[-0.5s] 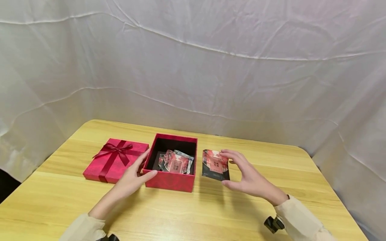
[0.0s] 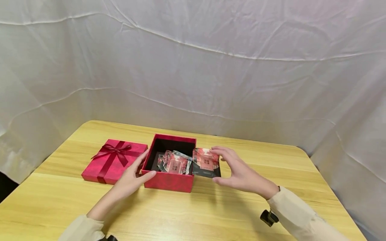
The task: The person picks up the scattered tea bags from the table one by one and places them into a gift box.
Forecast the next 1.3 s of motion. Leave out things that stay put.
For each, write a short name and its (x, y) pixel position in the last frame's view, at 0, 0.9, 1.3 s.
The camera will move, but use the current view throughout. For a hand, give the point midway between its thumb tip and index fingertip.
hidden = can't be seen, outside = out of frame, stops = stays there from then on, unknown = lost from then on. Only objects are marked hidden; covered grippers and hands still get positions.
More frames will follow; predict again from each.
red and black tea bag packet: (206, 163) (192, 160) (184, 157)
right hand: (212, 165) (197, 161) (188, 157)

